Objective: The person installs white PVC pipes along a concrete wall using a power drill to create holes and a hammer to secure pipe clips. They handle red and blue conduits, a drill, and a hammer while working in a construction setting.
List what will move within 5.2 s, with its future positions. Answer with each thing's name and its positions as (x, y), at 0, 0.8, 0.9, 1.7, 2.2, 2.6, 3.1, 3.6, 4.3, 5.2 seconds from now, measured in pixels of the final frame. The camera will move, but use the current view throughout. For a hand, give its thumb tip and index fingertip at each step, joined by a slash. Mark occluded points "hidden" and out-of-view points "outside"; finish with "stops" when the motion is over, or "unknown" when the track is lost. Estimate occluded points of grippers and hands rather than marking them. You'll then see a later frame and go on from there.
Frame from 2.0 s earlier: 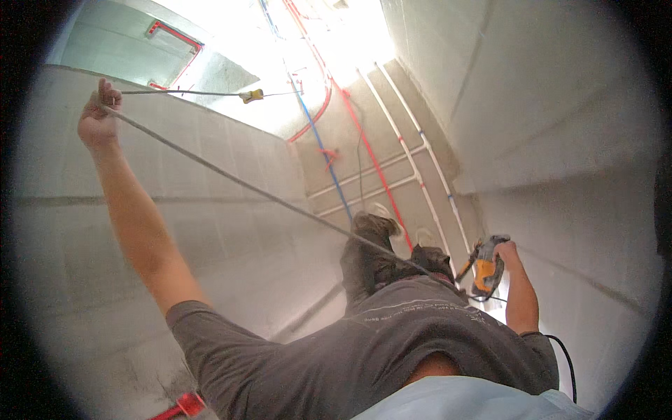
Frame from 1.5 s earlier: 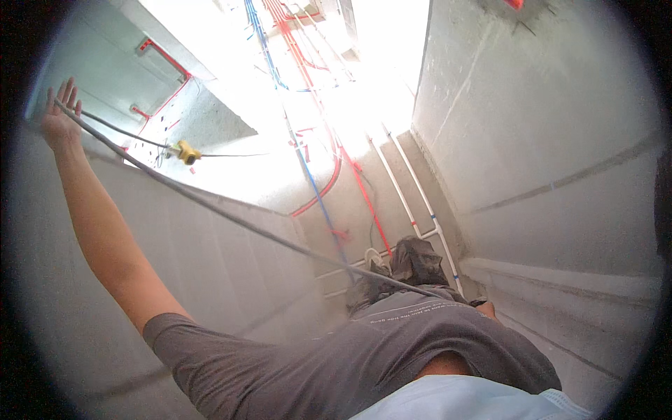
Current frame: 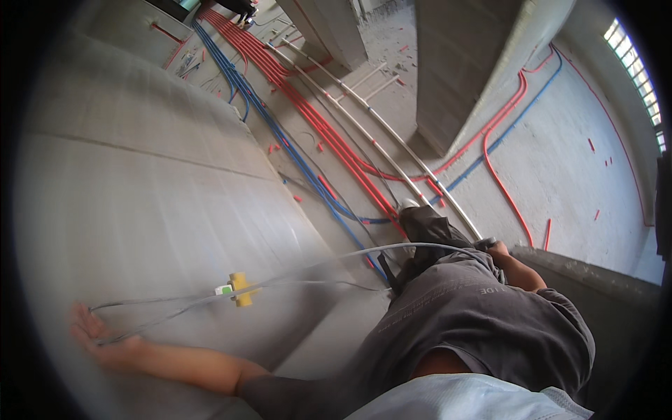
orange and black power drill: (485, 245) (348, 86) (342, 81) (285, 42) (238, 19) (207, 46) (205, 98) (221, 103) stops
grey power cord with yellow socket: (240, 290) (169, 138) (174, 133) (177, 77) (198, 83) (219, 102) (218, 102) (218, 102) (218, 102) hidden
left hand: (88, 330)/(73, 318) (96, 89)/(94, 92) (102, 82)/(101, 85) (137, 45)/(137, 46) (169, 66)/(171, 66) (199, 75)/(199, 75) (219, 58)/(222, 58) (224, 62)/(226, 61) (222, 63)/(226, 62) (212, 47)/(213, 50)
right hand: (480, 249)/(485, 249) (346, 85)/(349, 86) (334, 77)/(337, 79) (279, 37)/(281, 38) (234, 18)/(235, 18) (206, 45)/(207, 46) (204, 92)/(204, 92) (230, 89)/(231, 90) (225, 90)/(225, 91) (209, 55)/(209, 58)

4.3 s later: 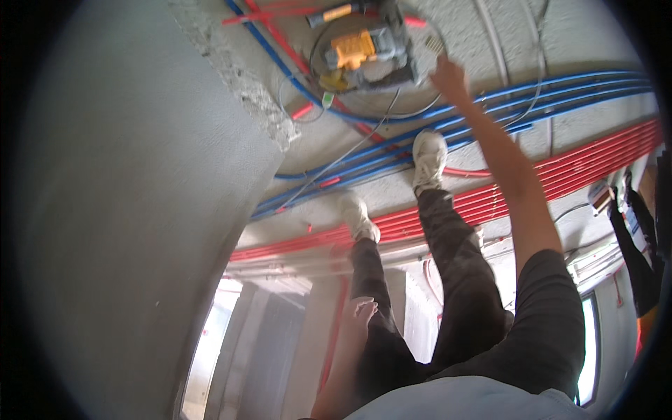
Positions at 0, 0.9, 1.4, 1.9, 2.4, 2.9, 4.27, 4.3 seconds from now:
left hand: (370, 306)/(370, 302) (299, 400)/(300, 393) (281, 373)/(279, 371) (270, 369)/(270, 370) (227, 349)/(228, 350) (208, 335)/(208, 336) (172, 314)/(172, 314) (172, 313)/(171, 313)
right hand: (432, 75)/(434, 66) (392, 366)/(397, 353) (322, 319)/(319, 311) (165, 298)/(166, 295) (163, 304)/(164, 300) (152, 293)/(152, 292) (137, 292)/(137, 290) (137, 291)/(137, 290)

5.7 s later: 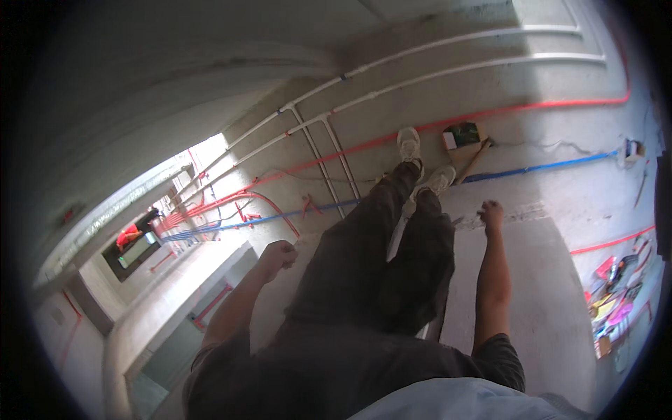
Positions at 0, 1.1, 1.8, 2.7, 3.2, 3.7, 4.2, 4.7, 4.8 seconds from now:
wooden-handled hammer: (472, 161) (511, 105) (425, 65) (416, 71) (407, 72) (403, 69) (400, 65) (368, 65) (366, 67)
green-capped nail: hidden hidden (391, 92) (352, 81) (352, 80) (353, 79) (353, 78) hidden hidden
left hand: (295, 254)/(294, 255) (360, 150)/(360, 152) (388, 87)/(388, 87) (353, 82)/(351, 81) (356, 79)/(353, 77) (358, 78)/(355, 78) (354, 79)/(352, 79) (341, 78)/(342, 74) (342, 80)/(342, 76)
right hand: (483, 201)/(484, 200) (516, 123)/(519, 122) (438, 70)/(437, 65) (428, 80)/(428, 76) (420, 81)/(419, 76) (414, 80)/(414, 76) (411, 78)/(409, 72) (381, 77)/(373, 69) (379, 78)/(370, 70)

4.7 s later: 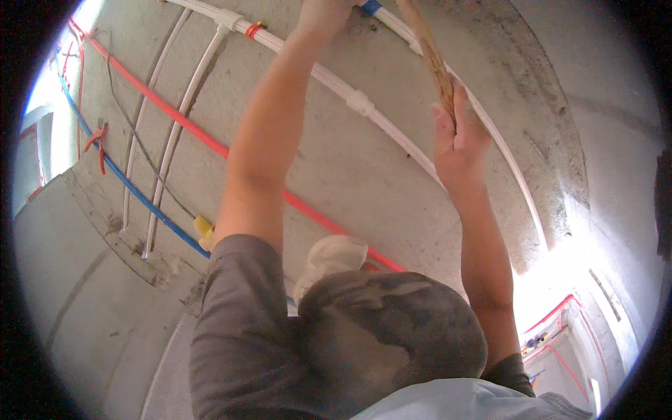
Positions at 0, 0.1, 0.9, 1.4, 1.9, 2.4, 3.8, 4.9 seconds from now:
wooden-handled hammer: (430, 52) (426, 51) (408, 82) (467, 174) (480, 174) (477, 176) (476, 167) (473, 143)
green-capped nail: hidden hidden hidden (408, 95) (440, 100) (440, 101) (440, 101) hidden
left hand: (354, 2)/outside (347, 4)/(357, 1) (360, 2)/outside (414, 101)/(418, 89) (443, 109)/(444, 98) (433, 103)/(437, 94) (443, 106)/(439, 98) (419, 155)/(421, 148)
right hand: (436, 109)/(450, 81) (430, 104)/(446, 73) (430, 139)/(436, 111) (462, 221)/(475, 205) (471, 216)/(480, 202) (467, 217)/(477, 202) (467, 211)/(477, 196) (472, 196)/(487, 170)

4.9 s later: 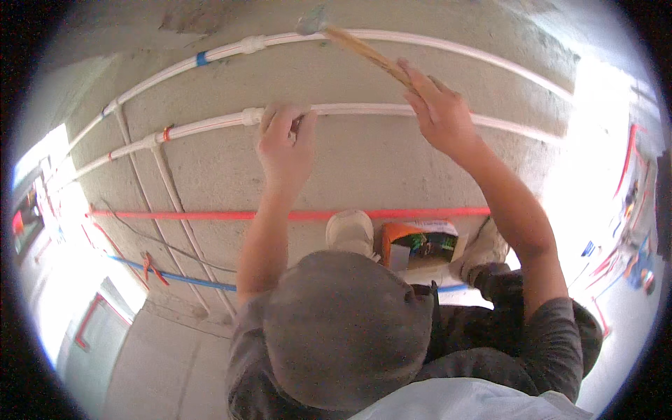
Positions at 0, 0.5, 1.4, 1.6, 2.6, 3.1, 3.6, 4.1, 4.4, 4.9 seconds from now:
wooden-handled hammer: (370, 55) (406, 85) (445, 119) (445, 119) (445, 119) (445, 119) (445, 119) (428, 112) (409, 144) (395, 134)
bunch of green-capped nails: hidden hidden (375, 163) (400, 210) (359, 159) (356, 166) (357, 170) (347, 177) (341, 181) (341, 181)
green-capped nail: hidden hidden hidden hidden hidden hidden hidden hidden (308, 131) (319, 121)
left hand: (315, 114)/(311, 107) (410, 254)/(421, 247) (381, 178)/(379, 156) (400, 223)/(404, 201) (358, 167)/(358, 150) (358, 174)/(352, 157) (358, 178)/(354, 158) (366, 170)/(362, 154) (318, 132)/(314, 128) (323, 122)/(320, 115)
right hand: (415, 98)/(402, 63) (453, 122)/(448, 99) (401, 177)/(405, 176) (442, 248)/(450, 240) (394, 155)/(390, 148) (393, 172)/(396, 161) (383, 162)/(390, 151) (447, 137)/(446, 120) (433, 168)/(431, 149) (418, 163)/(417, 148)

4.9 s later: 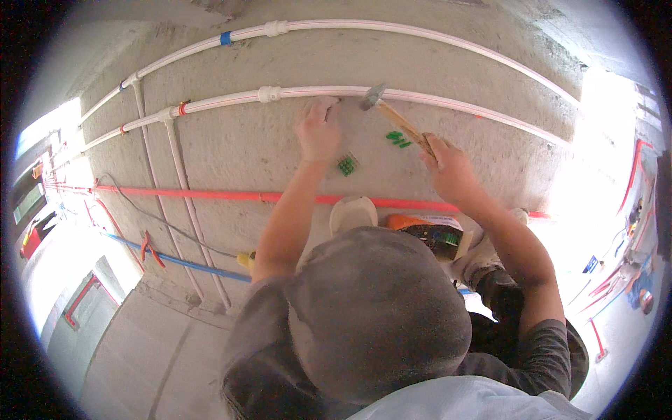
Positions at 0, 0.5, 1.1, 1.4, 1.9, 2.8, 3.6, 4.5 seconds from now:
wooden-handled hammer: (404, 125) (389, 117) (373, 114) (378, 118) (504, 130) (551, 170) (549, 177) (552, 166)
green-capped nail: hidden hidden hidden hidden (400, 141) (543, 147) (544, 139) hidden
left hand: (335, 108)/(333, 101) (338, 104)/(334, 95) (310, 96)/(310, 81) (310, 94)/(307, 84) (378, 150)/(388, 132) (538, 148)/(541, 142) (537, 144)/(542, 141) (505, 121)/(515, 108)
right hand: (426, 153)/(426, 139) (412, 149)/(411, 128) (405, 141)/(399, 116) (406, 141)/(400, 117) (529, 162)/(525, 137) (546, 194)/(548, 183) (546, 202)/(551, 189) (549, 194)/(562, 178)

